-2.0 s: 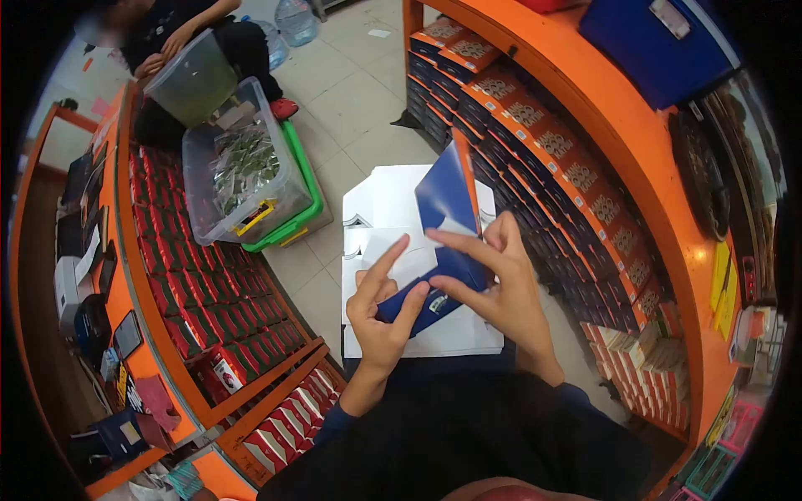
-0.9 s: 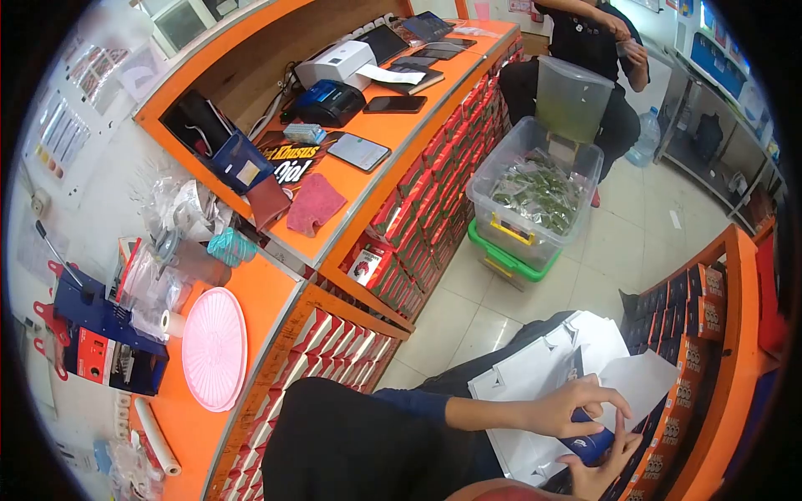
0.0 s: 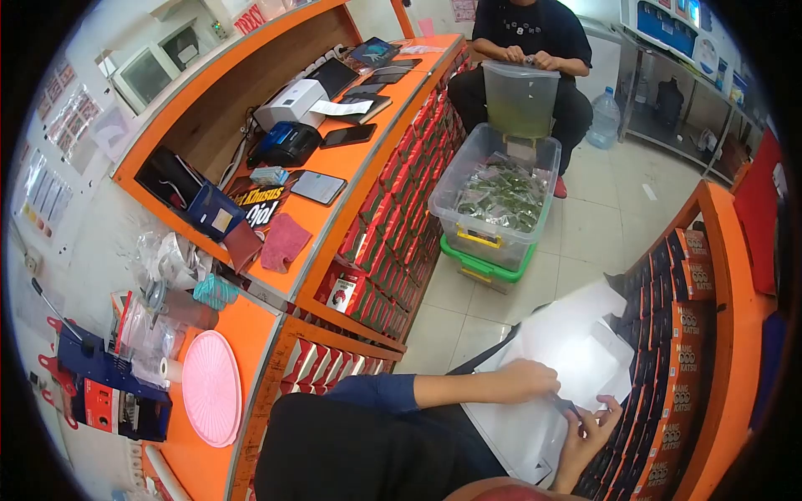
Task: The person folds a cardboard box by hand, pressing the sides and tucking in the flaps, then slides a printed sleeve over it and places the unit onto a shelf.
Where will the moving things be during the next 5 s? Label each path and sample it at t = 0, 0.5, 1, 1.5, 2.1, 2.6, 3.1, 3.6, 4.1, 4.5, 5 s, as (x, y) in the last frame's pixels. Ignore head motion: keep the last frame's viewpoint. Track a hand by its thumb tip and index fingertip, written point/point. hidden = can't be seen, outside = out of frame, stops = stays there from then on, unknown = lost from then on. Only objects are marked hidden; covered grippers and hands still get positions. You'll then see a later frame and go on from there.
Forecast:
orange and blue cardboard food box: (579, 354) (568, 353) (572, 351) (581, 364) (565, 350) (561, 352) (578, 350) (577, 370) (577, 390) (584, 371) (576, 373)
left hand: (540, 396)/(552, 389) (560, 402)/(564, 396) (560, 400)/(567, 394) (580, 373)/(590, 361) (573, 407)/(594, 397) (556, 423)/(576, 422) (577, 414)/(594, 388) (549, 351)/(555, 347) (581, 354)/(582, 344) (550, 342)/(576, 331) (550, 350)/(558, 346)
right hand: (564, 421)/(569, 415) (575, 415)/(578, 395) (581, 411)/(604, 380) (548, 411)/(575, 408) (567, 424)/(655, 406) (572, 423)/(661, 413) (578, 460)/(652, 414) (615, 401)/(636, 380) (618, 405)/(642, 400) (624, 404)/(630, 380) (616, 413)/(605, 392)

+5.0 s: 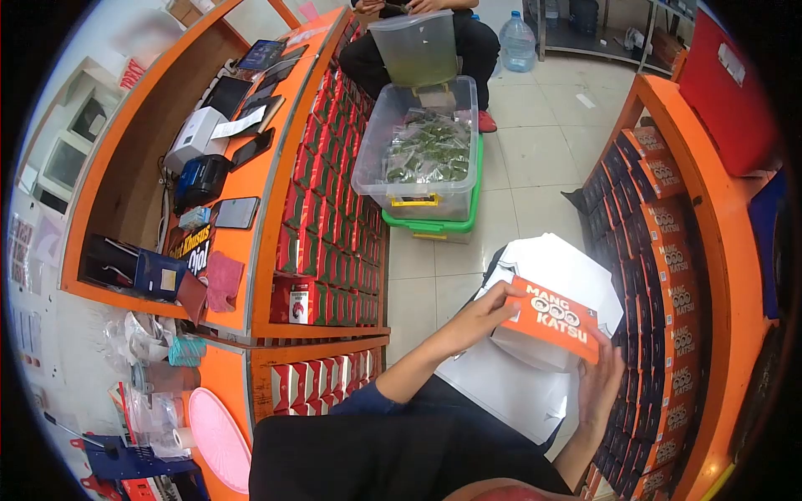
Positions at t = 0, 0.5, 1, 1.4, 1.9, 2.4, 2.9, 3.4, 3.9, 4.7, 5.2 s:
orange and blue cardboard food box: (549, 323) (542, 332) (575, 300) (668, 265) (666, 216) (671, 216) (673, 221) (674, 215) stops
orange and blue cardboard food box: (520, 373) (520, 373) (520, 373) (520, 373) (520, 373) (520, 373) (520, 373) (520, 373) (558, 311) (563, 361) (553, 328)
left hand: (514, 304)/(524, 295) (507, 352)/(561, 315) (544, 343)/(576, 292) (597, 375)/(617, 327) (581, 397)/(597, 366) (580, 396)/(597, 367) (580, 398)/(596, 370) (580, 382)/(590, 348) (564, 361)/(568, 354) (549, 365)/(557, 351) (548, 372)/(568, 336)
right hand: (610, 349)/(592, 329) (542, 375)/(568, 302) (567, 340)/(619, 296) (664, 273)/(679, 291) (660, 220)/(663, 239) (666, 230)/(669, 238) (669, 235)/(673, 243) (675, 254)/(668, 257) (536, 435)/(581, 385) (623, 374)/(642, 354) (557, 375)/(575, 351)

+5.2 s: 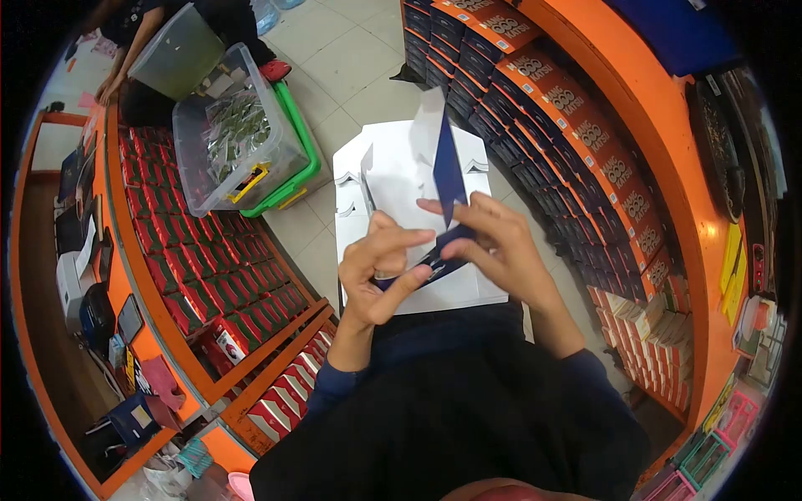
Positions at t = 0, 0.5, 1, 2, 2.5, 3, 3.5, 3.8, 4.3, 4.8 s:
orange and blue cardboard food box: (420, 207) (444, 191) (393, 201) (392, 210) (382, 200) (421, 212) (426, 217) (424, 219) (440, 213) (429, 219)
left hand: (423, 260)/(412, 212) (376, 213)/(280, 186) (413, 259)/(421, 225) (382, 230)/(385, 213) (429, 252)/(436, 234) (360, 209)/(341, 166) (378, 188)/(362, 166) (379, 192)/(370, 175) (347, 207)/(379, 194) (410, 259)/(414, 207)
right hand: (441, 256)/(446, 217) (482, 264)/(495, 190) (438, 262)/(445, 216) (428, 264)/(424, 247) (443, 283)/(515, 170) (477, 192)/(480, 169) (483, 196)/(513, 153) (490, 188)/(503, 140) (500, 216)/(482, 180) (456, 256)/(441, 175)

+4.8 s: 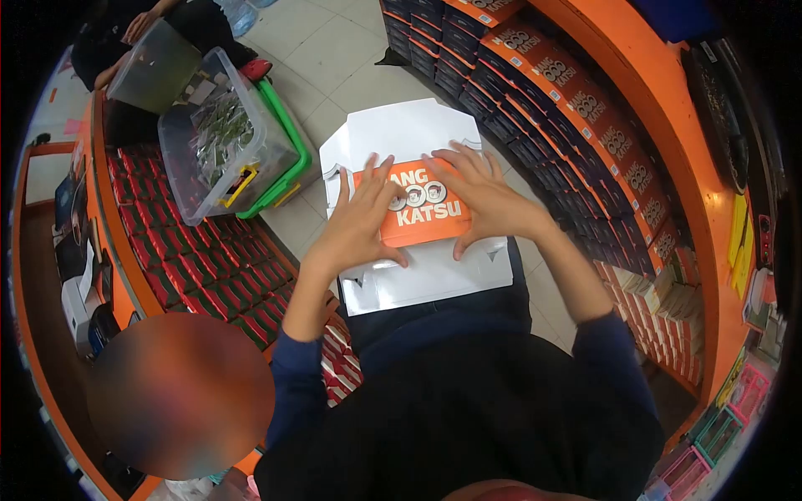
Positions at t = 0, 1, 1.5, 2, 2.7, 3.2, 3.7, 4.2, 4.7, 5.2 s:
orange and blue cardboard food box: (420, 207) (543, 64) (529, 31) stops
orange and blue cardboard food box: (414, 257) (414, 257) (410, 192) (411, 169) (423, 214) (454, 201) (475, 163) (392, 193) (392, 212) (363, 206)
left hand: (404, 249)/(404, 195) (513, 217)/(489, 163) (462, 210)/(453, 195) (445, 201)/(442, 187) (398, 239)/(371, 203) (427, 216)/(390, 169) (394, 247)/(276, 171) (403, 258)/(408, 232) (409, 246)/(411, 238) (426, 256)/(430, 238)
right hand: (453, 242)/(429, 159) (547, 75)/(562, 83) (532, 63)/(521, 66) (481, 238)/(485, 185) (456, 180)/(460, 148) (480, 180)/(482, 169) (510, 257)/(530, 174) (436, 254)/(436, 224) (476, 229)/(468, 217) (454, 243)/(430, 198)

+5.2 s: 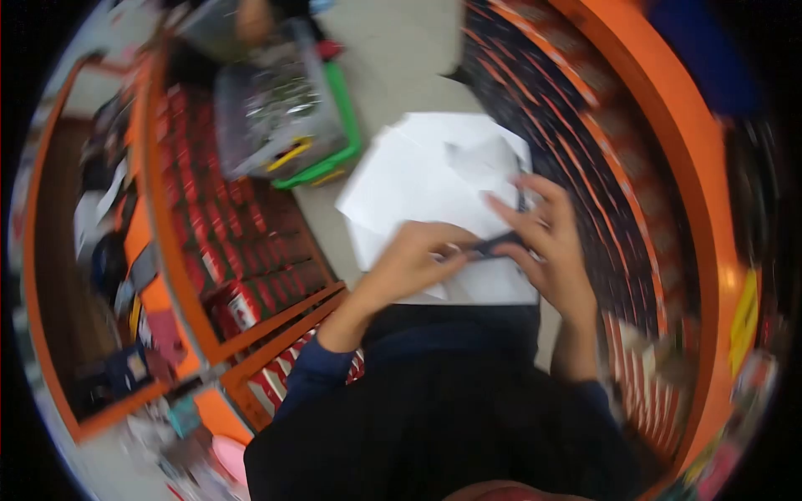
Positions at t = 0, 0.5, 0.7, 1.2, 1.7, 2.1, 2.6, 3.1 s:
orange and blue cardboard food box: (432, 194) (400, 190) (392, 212) (399, 220) (416, 213) (454, 229) (479, 222) (470, 199)
left hand: (469, 258)/(476, 242) (472, 219)/(471, 188) (477, 251)/(483, 221) (488, 266)/(495, 252) (485, 265)/(492, 239) (399, 260)/(421, 238) (436, 210)/(421, 176) (419, 206)/(425, 172)
right hand: (500, 250)/(493, 202) (458, 245)/(514, 182) (494, 237)/(582, 162) (492, 257)/(573, 198) (483, 309)/(583, 214) (530, 201)/(538, 166) (526, 202)/(551, 164) (536, 196)/(527, 175)

